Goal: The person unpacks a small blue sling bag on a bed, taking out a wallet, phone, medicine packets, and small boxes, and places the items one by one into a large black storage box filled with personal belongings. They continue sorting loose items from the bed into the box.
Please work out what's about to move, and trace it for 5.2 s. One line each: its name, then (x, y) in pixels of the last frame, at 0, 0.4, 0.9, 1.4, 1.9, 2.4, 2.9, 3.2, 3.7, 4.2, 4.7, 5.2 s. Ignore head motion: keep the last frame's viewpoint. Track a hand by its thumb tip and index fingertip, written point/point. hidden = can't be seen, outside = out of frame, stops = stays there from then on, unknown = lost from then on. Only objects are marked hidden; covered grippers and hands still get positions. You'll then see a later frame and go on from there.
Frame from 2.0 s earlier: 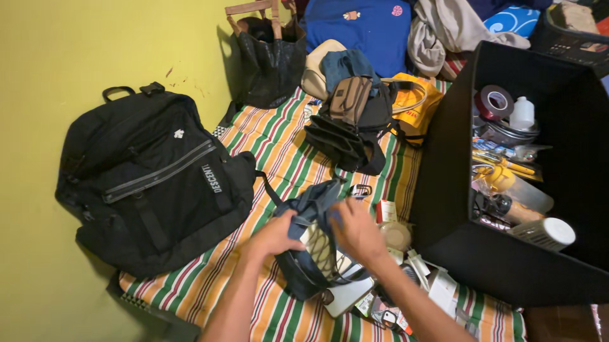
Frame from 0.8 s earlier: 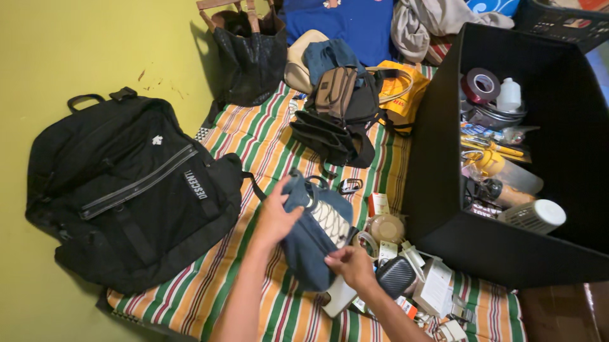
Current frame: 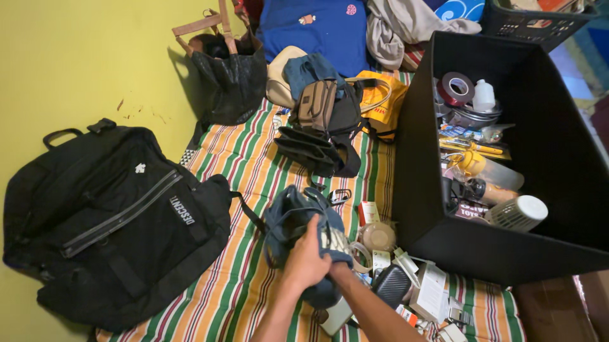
small blue sling bag with cream laced panel: (306, 239) (308, 242) (304, 247) (308, 248) (303, 245) (312, 257) (310, 267) (306, 263) (309, 264) (295, 264) (297, 266) (287, 261)
flat blue card wallet: hidden hidden (333, 247) (378, 219) (370, 242) stops
left hand: (327, 254)/(314, 214) (318, 247)/(307, 210) (297, 230)/(287, 205) (299, 234)/(289, 212) (311, 235)/(302, 207) (333, 255)/(327, 223) (319, 245)/(308, 222) (317, 245)/(302, 216) (301, 229)/(282, 224) (238, 219)/(217, 213) (283, 230)/(278, 228) (270, 211)/(265, 207)
right hand: (313, 249)/(316, 229) (317, 268)/(316, 262) (341, 246)/(341, 241) (378, 243)/(381, 239) (323, 262)/(321, 259) (309, 256)/(306, 252) (307, 267)/(304, 262) (309, 263)/(300, 262) (314, 243)/(299, 255) (318, 271)/(305, 269) (322, 261)/(321, 265) (322, 274)/(320, 269)

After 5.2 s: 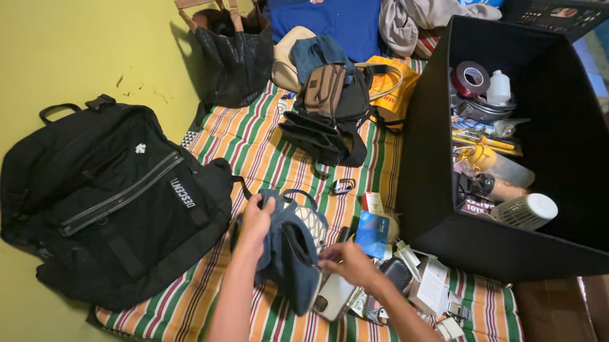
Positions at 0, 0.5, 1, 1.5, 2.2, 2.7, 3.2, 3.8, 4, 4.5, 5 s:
small blue sling bag with cream laced panel: (287, 249) (284, 253) (254, 214) (277, 222) (290, 221) (247, 127) (235, 135) stops
flat blue card wallet: (372, 234) (372, 234) (372, 234) (372, 234) (372, 234) (372, 234) (368, 228) (377, 236) (378, 234) (372, 234) (392, 249)
left hand: (273, 198)/(267, 194) (274, 197)/(270, 198) (296, 235)/(289, 224) (269, 226)/(278, 214) (242, 199)/(248, 188) (220, 160)/(190, 127) (332, 231)/(329, 216) (365, 253)/(358, 241) (369, 253)/(362, 237) (360, 247)/(355, 232) (377, 251)/(372, 244)
right hand: (322, 264)/(321, 259) (304, 281)/(311, 282) (296, 224)/(298, 223) (305, 208)/(296, 204) (317, 154)/(313, 152) (250, 147)/(244, 132) (378, 228)/(376, 222) (380, 257)/(384, 248) (390, 256)/(392, 249) (374, 251)/(374, 245) (397, 271)/(395, 265)

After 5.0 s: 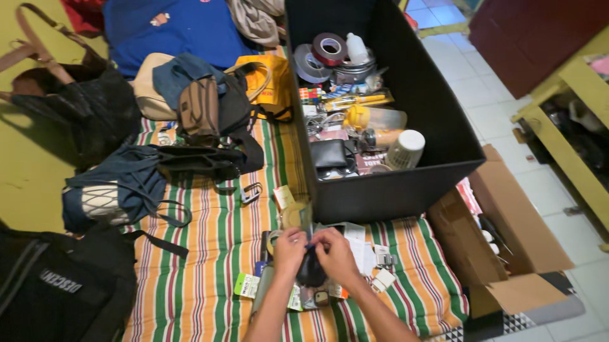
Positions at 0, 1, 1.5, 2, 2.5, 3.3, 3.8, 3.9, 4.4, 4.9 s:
flat blue card wallet: (306, 228) (433, 235) (419, 235) stops
small black zip case: (311, 269) (337, 275) (319, 270) (339, 263) (363, 257) (345, 262) (303, 281) (301, 281) (293, 270) (266, 251)
long white box: (355, 243) (355, 243) (355, 252) (358, 253) (380, 247) (364, 248) (315, 265) (316, 263) (305, 260) (232, 240)
grey phone case with printed picture: hidden (320, 299) (320, 299) (320, 299) (320, 299) (310, 277) (287, 284) (281, 287) (267, 285) (240, 305)
left hand: (301, 235)/(297, 229) (346, 251)/(331, 235) (322, 265)/(309, 254) (342, 257)/(330, 236) (323, 256)/(315, 247) (293, 255)/(287, 257) (274, 252)/(256, 245) (269, 250)/(249, 240) (243, 289)/(246, 289) (240, 321)/(238, 319)
right hand: (317, 245)/(314, 241) (392, 237)/(400, 227) (354, 256)/(371, 236) (350, 258)/(351, 237) (367, 241)/(367, 227) (352, 241)/(350, 227) (304, 260)/(304, 242) (306, 256)/(308, 246) (306, 242)/(297, 247) (230, 223)/(230, 218)

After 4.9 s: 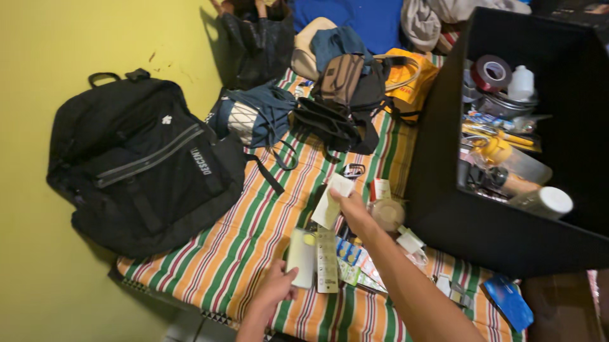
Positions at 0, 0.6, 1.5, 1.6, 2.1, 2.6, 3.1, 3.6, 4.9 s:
small black zip case: (352, 227) (334, 201) stops
long white box: (332, 200) (296, 204) (296, 204) (296, 204) (296, 204) (297, 205) (312, 192) (514, 147) (460, 193)
grey-green phone case with dark rim: (312, 263) (312, 263) (329, 265) (330, 248) (279, 229) (254, 245) (284, 209) (421, 148) (448, 142)
grey phone case with printed picture: (302, 257) (261, 240) (278, 245) (274, 242) (275, 224) (251, 242) (285, 203) (454, 131) (487, 124)
left hand: (297, 270)/(293, 267) (268, 253)/(263, 242) (280, 237)/(281, 231) (270, 228)/(275, 223) (280, 222)/(285, 211) (255, 250)/(253, 229) (290, 214)/(290, 189) (451, 145)/(456, 127) (481, 137)/(478, 124)
right hand: (330, 187)/(329, 183) (306, 250)/(309, 222) (326, 244)/(325, 223) (332, 227)/(333, 213) (291, 241)/(308, 240) (288, 208)/(312, 199) (318, 191)/(324, 180) (534, 158)/(531, 146) (505, 216)/(503, 192)

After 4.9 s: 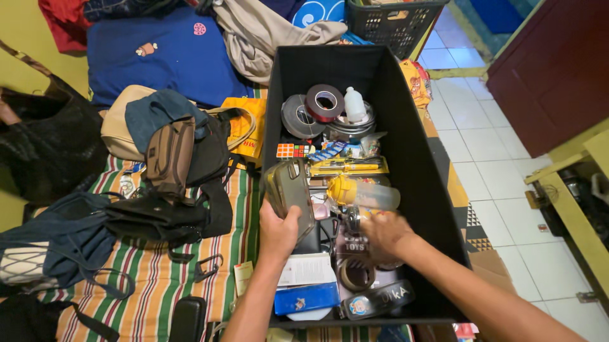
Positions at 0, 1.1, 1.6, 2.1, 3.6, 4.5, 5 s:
long white box: (306, 269) (306, 269) (306, 269) (293, 276) (369, 272) (363, 235) (363, 235)
grey-green phone case with dark rim: (290, 198) (277, 196) (278, 201) (277, 199) (297, 204) (316, 225) (352, 230)
grey phone case with printed picture: (288, 198) (275, 197) (276, 202) (275, 200) (295, 205) (313, 225) (352, 230)
white slotted mosquito lamp: (383, 242) (291, 158) stops
tan packing tape roll: (357, 274) (357, 274) (344, 197) (363, 174) stops
black leather wallet: (308, 239) (308, 239) (308, 239) hidden hidden hidden (297, 232)
left hand: (295, 207)/(290, 190) (284, 204)/(276, 191) (286, 207)/(278, 195) (285, 207)/(277, 193) (302, 212)/(297, 193) (326, 220)/(322, 209) (340, 231)/(317, 212)
right hand: (367, 260)/(360, 229) (350, 227)/(354, 221) (356, 191)/(373, 199) (307, 264)/(299, 251) (388, 290)/(377, 268) (335, 207)/(325, 215) (353, 236)/(348, 222)

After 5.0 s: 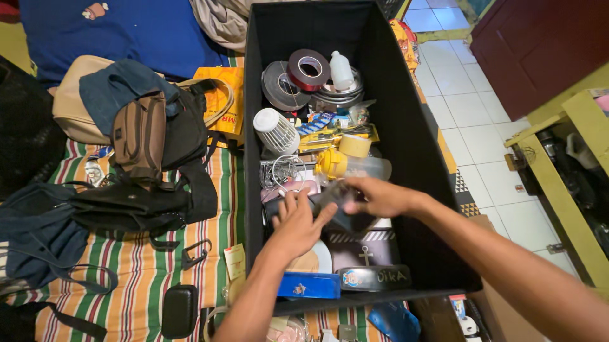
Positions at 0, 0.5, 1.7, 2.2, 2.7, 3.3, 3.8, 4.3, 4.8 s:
grey-green phone case with dark rim: (344, 207) (366, 249) (361, 254) (358, 253) (358, 255) (371, 241) hidden hidden hidden
grey phone case with printed picture: (344, 207) (366, 249) (361, 254) (358, 253) (358, 255) (371, 241) hidden hidden hidden
blue rectangular tin: (308, 286) (308, 286) (308, 286) (308, 286) (308, 286) (310, 286) (365, 234) (368, 234) (384, 231)
left hand: (332, 209)/(305, 190) (303, 218)/(300, 213) (305, 225)/(302, 216) (302, 224)/(300, 217) (303, 225)/(300, 219) (302, 218)/(300, 214) (306, 218)/(303, 211) (307, 222)/(306, 217) (342, 256)/(338, 253)
right hand: (346, 212)/(339, 198) (375, 241)/(368, 233) (355, 263)/(333, 243) (353, 263)/(332, 252) (354, 262)/(351, 247) (321, 301)/(299, 259) (372, 245)/(366, 220) (378, 241)/(368, 216) (379, 238)/(376, 204)

